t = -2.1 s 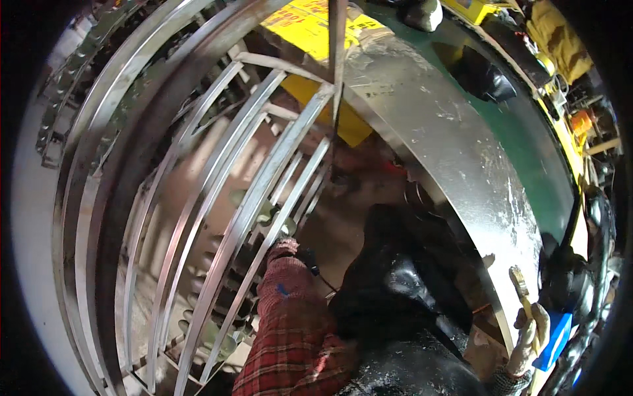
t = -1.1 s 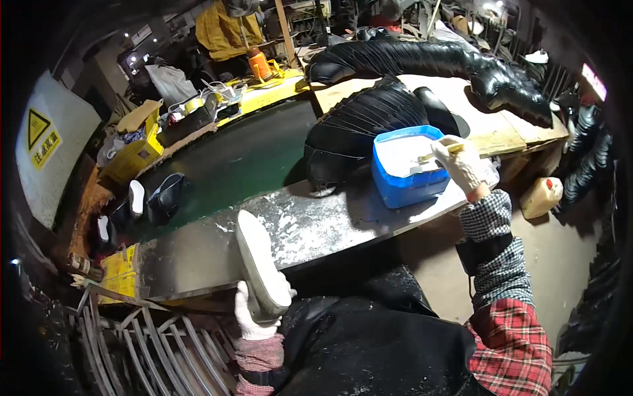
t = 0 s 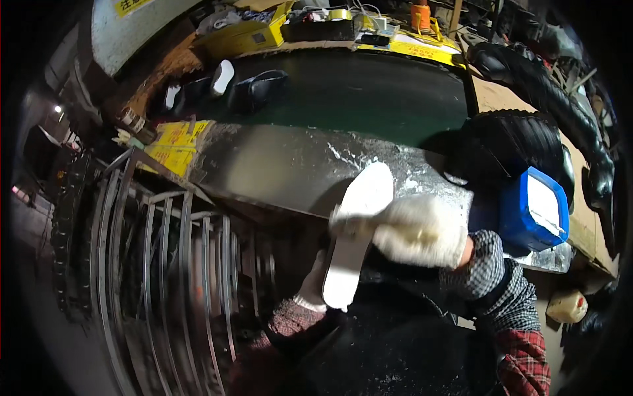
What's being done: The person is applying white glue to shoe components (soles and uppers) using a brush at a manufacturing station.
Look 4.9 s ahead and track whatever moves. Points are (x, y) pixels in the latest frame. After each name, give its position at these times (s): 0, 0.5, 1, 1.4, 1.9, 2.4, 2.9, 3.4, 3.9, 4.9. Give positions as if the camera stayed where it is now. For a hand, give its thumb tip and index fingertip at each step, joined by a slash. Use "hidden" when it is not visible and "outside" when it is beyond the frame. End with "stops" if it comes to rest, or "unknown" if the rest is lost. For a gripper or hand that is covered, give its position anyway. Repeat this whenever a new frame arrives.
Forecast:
wooden-handled glue brush: (381, 228) (407, 271) (397, 213) (444, 179) (454, 207) (454, 232) (448, 210) (582, 231) (575, 240) (538, 218)
green shoe last with white sole: (356, 236) (355, 226) (336, 223) (259, 68) stops
black shoe upper: hidden hidden hidden hidden hidden hidden hidden hidden (454, 148) (335, 153)
left hand: (317, 248)/(352, 246) (321, 242)/(358, 244) (297, 232)/(340, 240) (248, 108)/(280, 108) (100, 326)/(207, 19) outside/(540, 287) (439, 123)/(500, 165) (376, 43)/(413, 51) (466, 119)/(473, 133) (328, 172)/(323, 157)
right hand: (389, 226)/(388, 216) (425, 285)/(413, 266) (410, 224)/(403, 205) (430, 213)/(430, 201) (431, 242)/(434, 234) (426, 283)/(433, 267) (422, 263)/(430, 246) (574, 277)/(571, 246) (577, 264)/(579, 252) (553, 252)/(555, 238)

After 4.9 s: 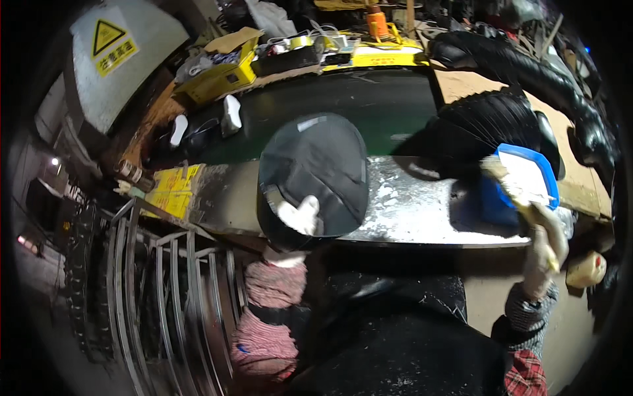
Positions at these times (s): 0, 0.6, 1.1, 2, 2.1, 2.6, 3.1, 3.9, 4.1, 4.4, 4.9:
wooden-handled glue brush: (514, 193) (395, 212) (344, 281) (426, 229) (425, 219) (408, 220) (399, 237) (550, 180) (549, 190) (528, 202) (375, 263)
black shoe upper: (314, 178) (309, 229) (338, 189) (285, 157) (276, 136) (232, 123) stops
green shoe last with white sole: hidden hidden hidden hidden hidden hidden hidden (278, 226) (309, 204) (321, 242) (340, 260)
left hand: (302, 198)/(295, 185) (299, 238)/(293, 221) (320, 215)/(324, 205) (305, 176)/(299, 174) (292, 150)/(286, 156) (281, 355)/(281, 358) (271, 360)/(273, 360) (272, 280)/(308, 247) (300, 239)/(345, 220) (300, 265)/(341, 274) (313, 268)/(339, 258)
right hand: (539, 223)/(537, 208) (418, 207)/(407, 205) (371, 287)/(358, 263) (434, 237)/(435, 228) (444, 233)/(442, 218) (431, 223)/(425, 210) (410, 244)/(412, 226) (563, 182)/(558, 180) (555, 184)/(553, 187) (542, 205)/(536, 202) (392, 232)/(385, 228)

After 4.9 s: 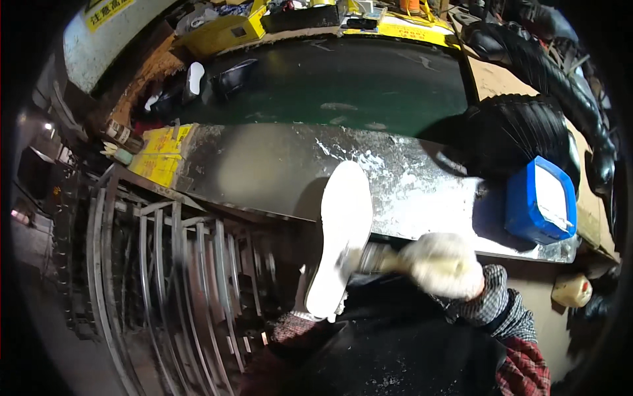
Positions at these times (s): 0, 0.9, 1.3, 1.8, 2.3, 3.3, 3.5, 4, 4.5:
wooden-handled glue brush: (391, 261) (395, 281) (385, 187) (496, 213) (586, 224) (437, 188) (424, 168) (308, 260) (433, 278)
green shoe last with white sole: (339, 238) (342, 207) (333, 231) (260, 67) stops
black shoe upper: hidden hidden hidden hidden (418, 103) (335, 216) (316, 209) (357, 169) (346, 163)
left hand: (314, 251)/(345, 243) (304, 247)/(348, 254) (289, 255)/(328, 264) (266, 132)/(296, 137) (468, 109)/(459, 106) (338, 228)/(342, 218) (326, 225)/(326, 200) (360, 222)/(362, 206) (353, 199)/(357, 188)
right hand: (415, 229)/(406, 223) (417, 292)/(408, 276) (402, 201)/(394, 183) (501, 250)/(509, 225) (587, 251)/(591, 237) (456, 200)/(455, 173) (439, 182)/(430, 170) (325, 286)/(317, 242) (473, 256)/(465, 243)

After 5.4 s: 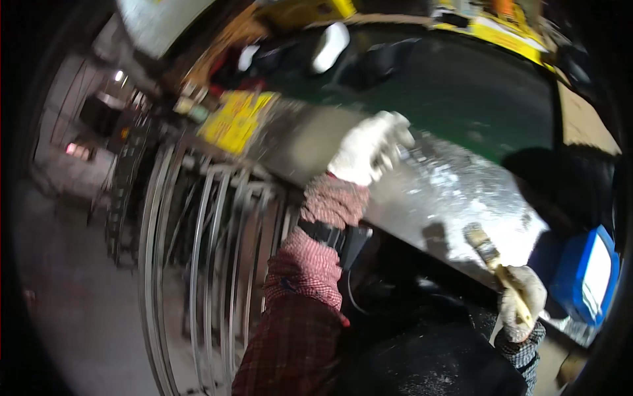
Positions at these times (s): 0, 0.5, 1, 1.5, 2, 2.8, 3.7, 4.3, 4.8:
wooden-handled glue brush: (497, 269) (491, 257) (455, 280) (605, 288) (479, 295) (424, 291) (453, 282) hidden hidden
green shoe last with white sole: hidden hidden (328, 272) (400, 185) (384, 215) (414, 219) (386, 241) (328, 54) (328, 54)
stack of black shoe uppers: (579, 186) (579, 186) (579, 186) (579, 186) (579, 186) (579, 186) (579, 186) (579, 186) (585, 172)
left hand: (381, 123)/(398, 131) (300, 305)/(296, 308) (299, 293)/(315, 287) (363, 255)/(410, 252) (345, 254)/(394, 277) (366, 250)/(408, 260) (342, 253)/(386, 281) (398, 106)/(414, 133) (508, 129)/(519, 122)
right hand: (504, 293)/(513, 270) (505, 286)/(509, 262) (464, 309)/(478, 287) unknown

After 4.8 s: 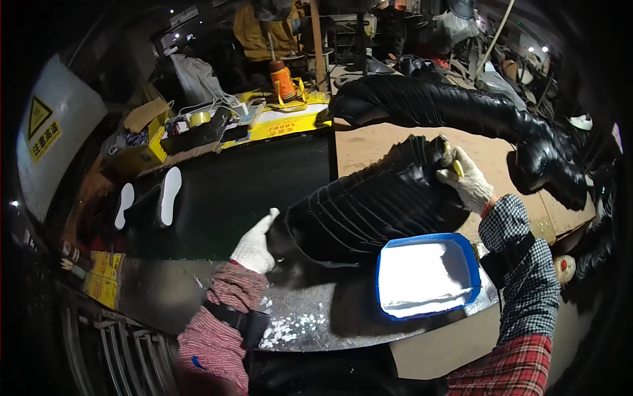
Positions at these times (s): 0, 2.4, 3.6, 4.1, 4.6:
wooden-handled glue brush: (455, 162) (280, 354) (277, 337) (272, 358) (458, 323)
black shoe upper: (287, 238) (220, 309) (146, 221) stops
stack of black shoe uppers: (371, 206) (350, 221) stops
left hand: (280, 223)/(290, 211) (204, 319)/(210, 322) outside outside (183, 393)/(211, 377)
right hand: (440, 177)/(446, 164) (287, 371)/(286, 360) (288, 345)/(289, 330) (273, 367)/(278, 351) (450, 316)/(457, 288)

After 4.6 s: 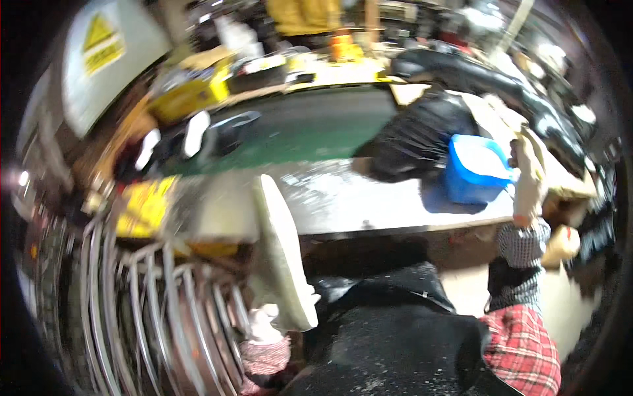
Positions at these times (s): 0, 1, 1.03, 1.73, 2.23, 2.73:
wooden-handled glue brush: (516, 158) (379, 203) (371, 218) (369, 269) (370, 176) (425, 195)
green shoe last with white sole: (282, 255) (317, 249) (318, 250) (324, 238) (321, 249) (259, 149)
left hand: (262, 304)/(295, 282) (288, 273)/(331, 271) (288, 274)/(329, 269) (295, 256)/(324, 246) (287, 270)/(328, 268) (235, 181)/(249, 181)
right hand: (512, 149)/(510, 139) (375, 178)/(363, 181) (379, 179)/(363, 183) (388, 271)/(375, 263) (381, 184)/(375, 170) (432, 213)/(431, 194)

